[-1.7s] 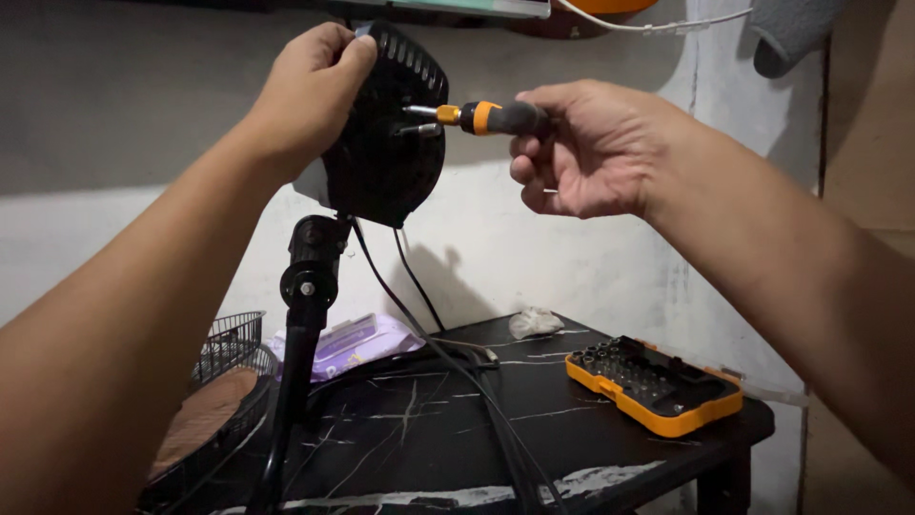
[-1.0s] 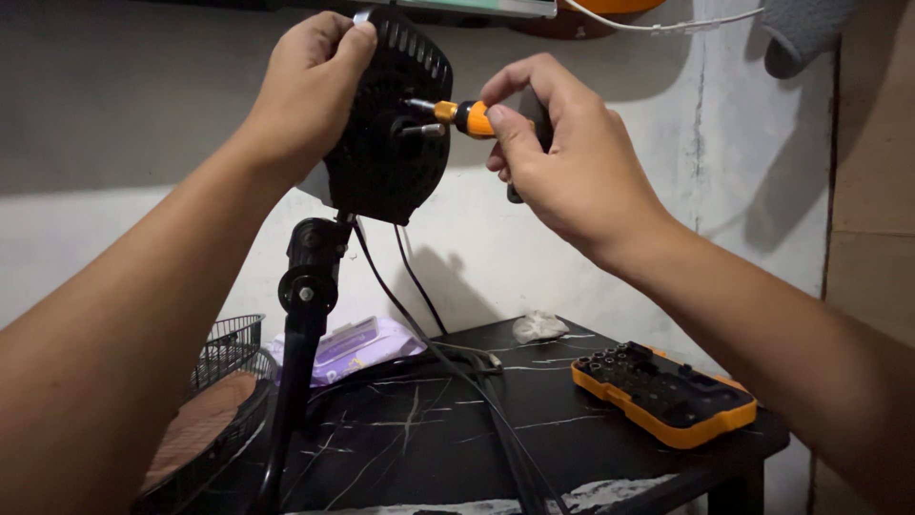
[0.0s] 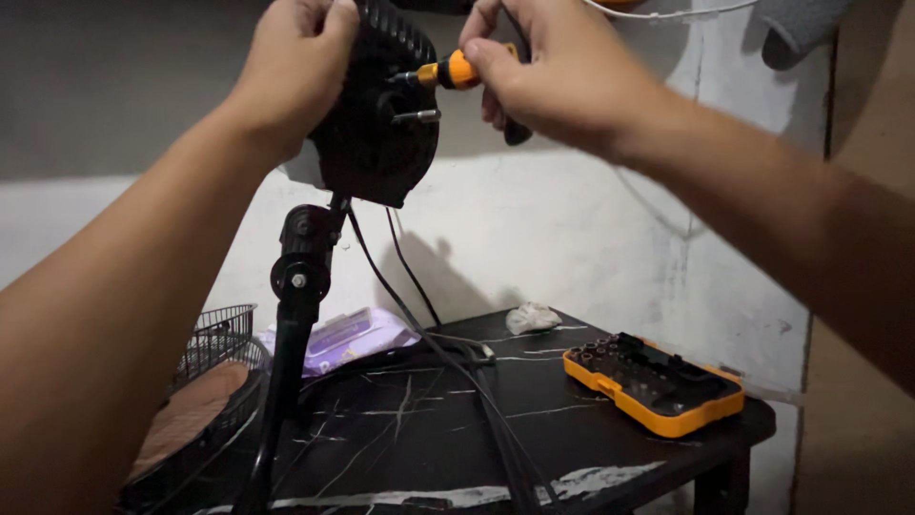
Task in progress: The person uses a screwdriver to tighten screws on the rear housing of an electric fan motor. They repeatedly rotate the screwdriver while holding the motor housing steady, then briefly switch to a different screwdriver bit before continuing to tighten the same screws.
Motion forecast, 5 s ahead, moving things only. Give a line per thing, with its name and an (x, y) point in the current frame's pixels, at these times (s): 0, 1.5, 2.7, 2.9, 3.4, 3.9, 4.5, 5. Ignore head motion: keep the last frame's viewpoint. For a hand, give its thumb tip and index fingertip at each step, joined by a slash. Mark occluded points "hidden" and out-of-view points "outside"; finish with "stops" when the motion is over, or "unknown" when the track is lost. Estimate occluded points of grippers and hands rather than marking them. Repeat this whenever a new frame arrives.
orange and black T-handle screwdriver: (467, 67) (466, 65) (467, 113) (468, 72) (461, 55) (469, 85) (469, 77) (472, 86)
black fan motor housing on stand: (367, 103) (353, 118) (353, 118) (351, 117) (355, 123) (352, 126) (352, 113) (350, 118)
left hand: (353, 4)/(367, 35) (371, 59)/(356, 92) (376, 63)/(359, 97) (377, 63)/(358, 99) (376, 64)/(356, 100) (368, 50)/(353, 90) (389, 30)/(397, 69) (384, 34)/(386, 62)
right hand: (475, 51)/(477, 54) (462, 72)/(462, 41) (489, 110)/(490, 120) (483, 5)/(488, 41) (480, 15)/(455, 43) (456, 72)/(454, 72) (453, 89)/(439, 70) (454, 76)/(441, 71)

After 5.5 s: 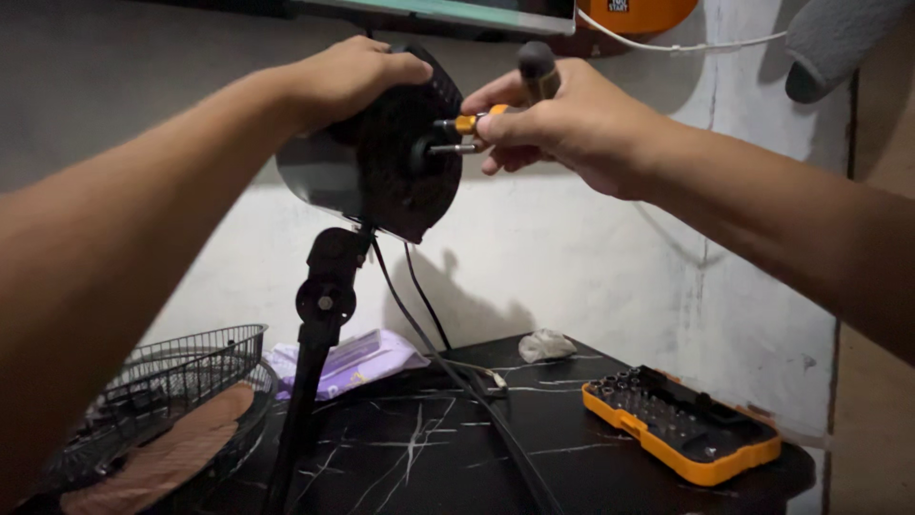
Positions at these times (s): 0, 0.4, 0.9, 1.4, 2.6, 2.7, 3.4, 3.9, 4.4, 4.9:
orange and black T-handle screwdriver: (499, 122) (497, 129) (492, 116) (488, 110) (495, 130) (498, 133) (511, 125) (679, 241) (729, 341) (742, 354)
left hand: (421, 72)/(410, 97) (422, 74)/(413, 95) (407, 70)/(404, 91) (408, 73)/(403, 94) (406, 63)/(403, 94) (403, 62)/(398, 93) (407, 58)/(403, 83) (412, 61)/(403, 69) (627, 295)/(619, 262) (640, 393)/(640, 385)
right hand: (485, 129)/(468, 116) (481, 146)/(465, 122) (479, 132)/(460, 111) (482, 131)/(457, 115) (490, 115)/(485, 123) (500, 120)/(487, 135) (501, 97)/(494, 113) (657, 223)/(651, 242) (705, 350)/(701, 352) (717, 359)/(706, 358)

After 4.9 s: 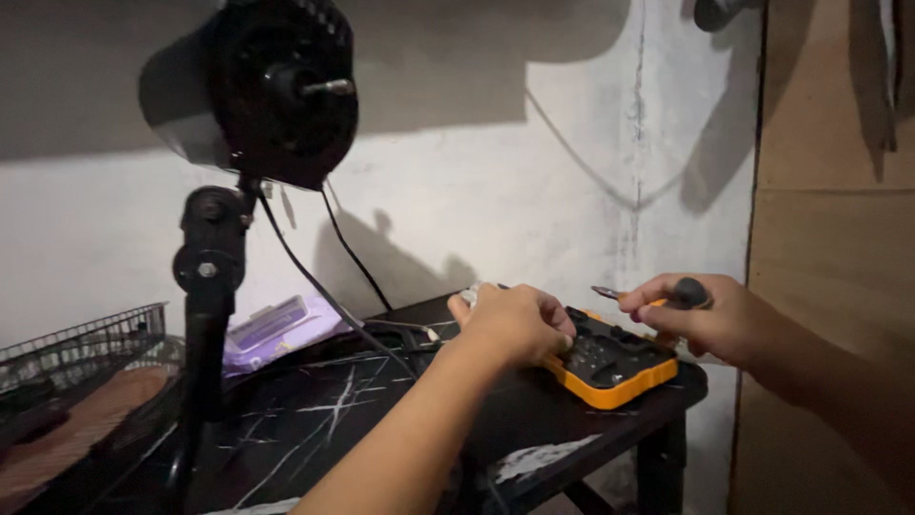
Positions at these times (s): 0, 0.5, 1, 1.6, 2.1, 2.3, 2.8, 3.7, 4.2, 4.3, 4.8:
orange and black T-handle screwdriver: (662, 306) (662, 317) (683, 286) (683, 349) (740, 348) (742, 349) (724, 341) (725, 349) (711, 355) (708, 357) (685, 344)
small silver screw: hidden hidden (526, 269) (568, 311) hidden hidden hidden hidden hidden hidden hidden
left hand: (564, 350)/(565, 342) (604, 382)/(610, 381) (524, 265)/(519, 266) (560, 318)/(559, 314) (617, 361)/(622, 345) (584, 320)/(584, 316) (583, 334)/(573, 319) (587, 347)/(588, 340) (602, 346)/(598, 337) (607, 348)/(600, 335) (574, 290)/(563, 287)
right hand: (639, 312)/(631, 312) (639, 322)/(632, 320) (664, 279)/(652, 279) (675, 341)/(663, 336) (732, 335)/(714, 329) (730, 336)/(713, 333) (719, 329)/(702, 326) (705, 341)/(700, 343) (697, 345)/(687, 344) (696, 347)/(686, 345) (677, 333)/(665, 333)

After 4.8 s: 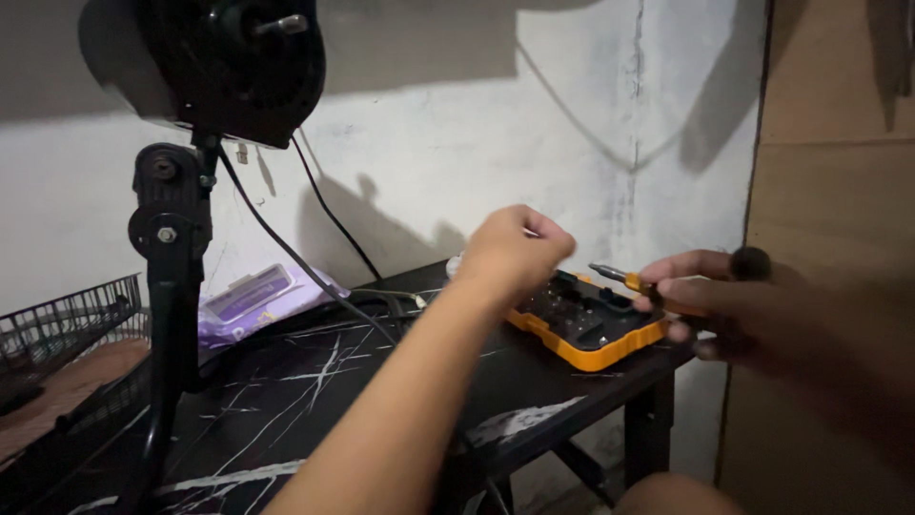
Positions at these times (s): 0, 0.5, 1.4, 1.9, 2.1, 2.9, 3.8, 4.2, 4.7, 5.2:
orange and black T-handle screwdriver: (678, 300) (675, 240) (657, 207) (612, 181) (566, 168) (345, 31) (317, 42) (327, 42) (385, 28) (416, 18)
black fan motor housing on stand: (209, 49) (209, 49) (209, 49) (209, 49) (209, 49) (209, 49) (232, 33) (235, 35) (237, 32) (240, 39)
small silver screw: hidden (522, 218) (525, 200) (480, 175) (429, 141) outside outside outside outside outside
left hand: (565, 246)/(554, 245) (522, 215)/(530, 206) (523, 193)/(538, 200) (477, 169)/(486, 167) (424, 134)/(435, 130) (189, 26)/outside outside outside outside outside
right hand: (670, 289)/(658, 290) (667, 228)/(648, 231) (637, 202)/(621, 212) (598, 177)/(577, 189) (550, 142)/(523, 143) outside (285, 17)/(272, 10) (300, 12)/(291, 7) outside outside

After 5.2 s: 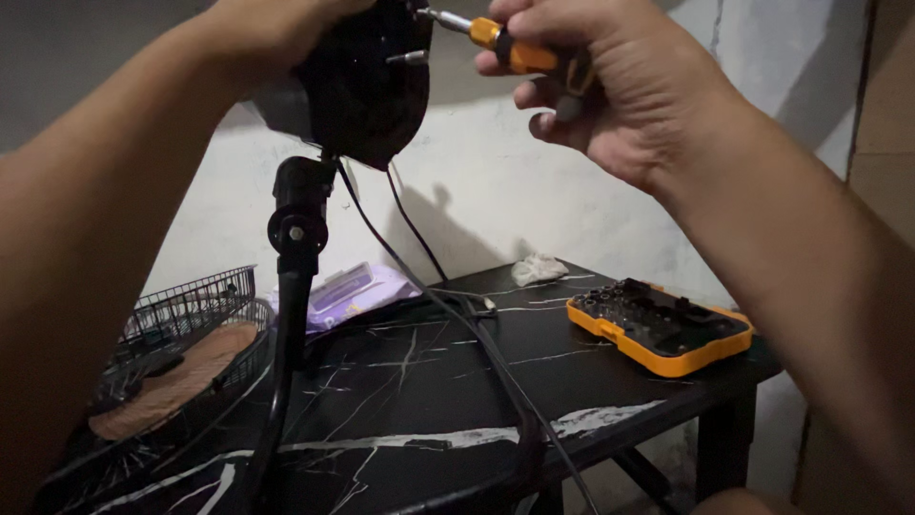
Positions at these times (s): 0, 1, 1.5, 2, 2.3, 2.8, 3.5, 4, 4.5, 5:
orange and black T-handle screwdriver: (526, 53) (495, 123) (484, 55) (471, 60) (461, 41) (463, 41) (496, 121) (514, 203) (512, 210) (515, 179)
small silver screw: (423, 11) hidden hidden hidden hidden hidden (382, 115) (417, 186) (408, 195) (415, 158)
left hand: outside/(345, 8) (254, 57)/(277, 63) (340, 5)/outside (337, 2)/outside (338, 16)/outside (374, 149)/(403, 135) (380, 193)/(376, 163) (398, 188)/(388, 167) (401, 180)/(381, 152) (402, 129)/(386, 90)
right hand: (515, 30)/(508, 19) (480, 113)/(458, 116) (477, 26)/(471, 19) (460, 30)/(454, 24) (448, 69)/(435, 38) (448, 55)/(441, 33) (470, 124)/(464, 104) (491, 191)/(489, 186) (493, 199)/(485, 196) (490, 161)/(484, 150)

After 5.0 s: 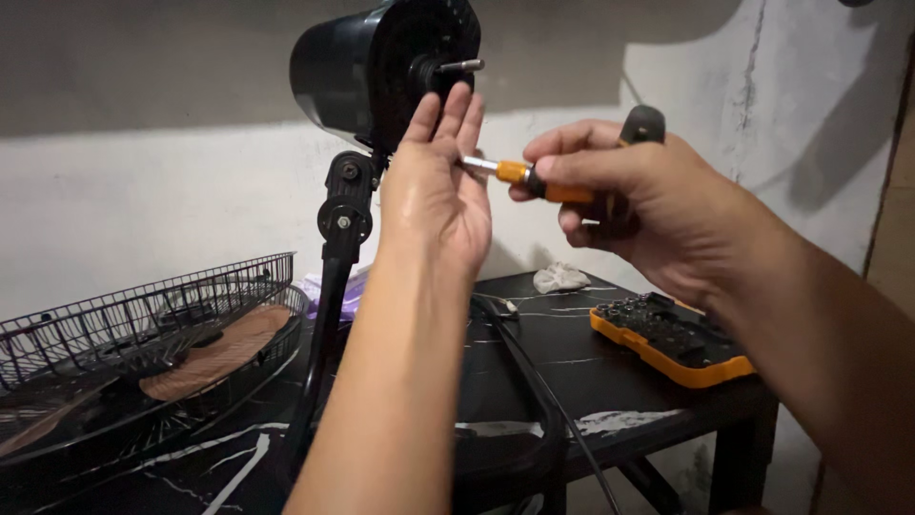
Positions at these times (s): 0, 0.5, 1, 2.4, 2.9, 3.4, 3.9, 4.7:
orange and black T-handle screwdriver: (563, 186) (556, 171) (533, 78) (472, 82) (467, 78) (467, 56) (461, 64) (468, 47)
small silver screw: (456, 160) (445, 136) (432, 32) (405, 51) hidden hidden hidden hidden
left hand: (447, 132)/(433, 93) (418, 96)/(434, 80) outside outside/(390, 19) outside/(393, 9) outside outside (427, 65)/(423, 43)
right hand: (541, 167)/(533, 156) (541, 149)/(533, 139) (519, 55)/(514, 44) (459, 68)/(452, 59) (457, 64)/(451, 51) (450, 38)/(450, 32) (454, 36)/(456, 55) (475, 9)/(448, 65)

